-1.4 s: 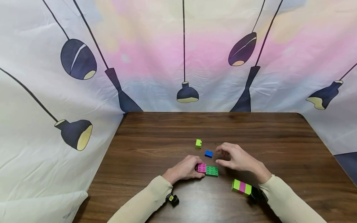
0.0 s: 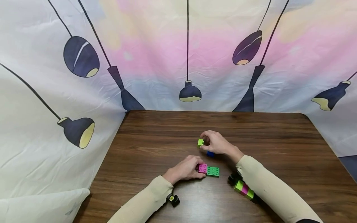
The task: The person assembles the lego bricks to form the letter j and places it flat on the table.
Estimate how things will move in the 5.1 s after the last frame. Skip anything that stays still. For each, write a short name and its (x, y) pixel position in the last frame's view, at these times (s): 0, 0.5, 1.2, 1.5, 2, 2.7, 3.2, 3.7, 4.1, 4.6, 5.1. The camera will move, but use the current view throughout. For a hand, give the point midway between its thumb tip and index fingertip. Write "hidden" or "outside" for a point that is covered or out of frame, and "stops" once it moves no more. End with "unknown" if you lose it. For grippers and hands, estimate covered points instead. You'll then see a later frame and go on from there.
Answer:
lime green square lego brick: (201, 143) (201, 143) (207, 141) (210, 142) (215, 146) (220, 155) (223, 162) (223, 166) (222, 168) stops
right hand: (196, 143) (196, 144) (203, 143) (206, 143) (210, 148) (214, 157) (216, 163) (215, 168) (214, 171) stops

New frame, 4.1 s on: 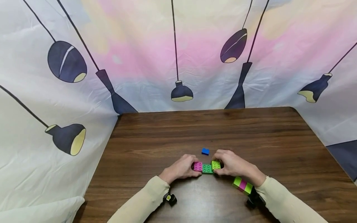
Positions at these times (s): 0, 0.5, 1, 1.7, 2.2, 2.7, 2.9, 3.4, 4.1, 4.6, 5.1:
stack of lime, pink and black lego bricks: (245, 186) (245, 186) (245, 186) (245, 186) (245, 186) (245, 186) (245, 186) (245, 186) (244, 185) (244, 184) (242, 175)
right hand: (208, 168) (208, 169) (208, 170) (208, 170) (210, 166) (217, 166) (221, 168) (226, 172) (232, 182) (235, 187) (233, 177)

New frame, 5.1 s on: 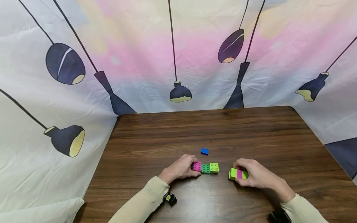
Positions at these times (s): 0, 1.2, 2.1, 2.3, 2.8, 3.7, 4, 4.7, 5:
stack of lime, pink and black lego bricks: (240, 174) (227, 157) (221, 158) (222, 159) (218, 161) stops
right hand: (232, 176) (219, 160) (216, 160) (214, 161) (212, 162) (208, 167) stops

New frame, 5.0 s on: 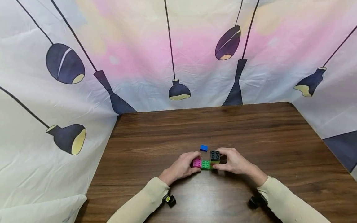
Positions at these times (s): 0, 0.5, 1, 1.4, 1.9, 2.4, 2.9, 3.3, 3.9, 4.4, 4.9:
joined pink and green lego bricks: (203, 164) (203, 164) (204, 165) (204, 165) (204, 165) (204, 166) (206, 170) (206, 175) (206, 178) (206, 180) (206, 184)
lime green square lego brick: (214, 167) (214, 167) (215, 167) (214, 165) (214, 163) (214, 164) (215, 167) (216, 171) (216, 173) (216, 176) (217, 179)
stack of lime, pink and black lego bricks: (215, 159) (215, 159) (215, 155) (215, 152) (214, 150) (214, 151) (213, 153) (215, 156) (214, 159) (214, 162) (213, 166)
left hand: (197, 165) (196, 166) (197, 165) (197, 164) (197, 162) (197, 162) (198, 167) (198, 171) (198, 174) (198, 178) (199, 183)
right hand: (208, 163) (208, 163) (211, 159) (211, 155) (211, 150) (211, 152) (211, 155) (213, 154) (210, 156) (211, 160) (211, 163)

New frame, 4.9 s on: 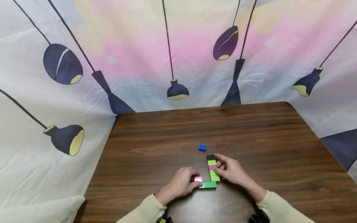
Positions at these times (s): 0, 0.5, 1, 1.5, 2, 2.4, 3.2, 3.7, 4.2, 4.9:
right hand: (210, 163) (209, 164) (209, 165) (209, 166) (209, 159) (207, 152) (198, 149) (199, 149) (201, 149) (204, 150)

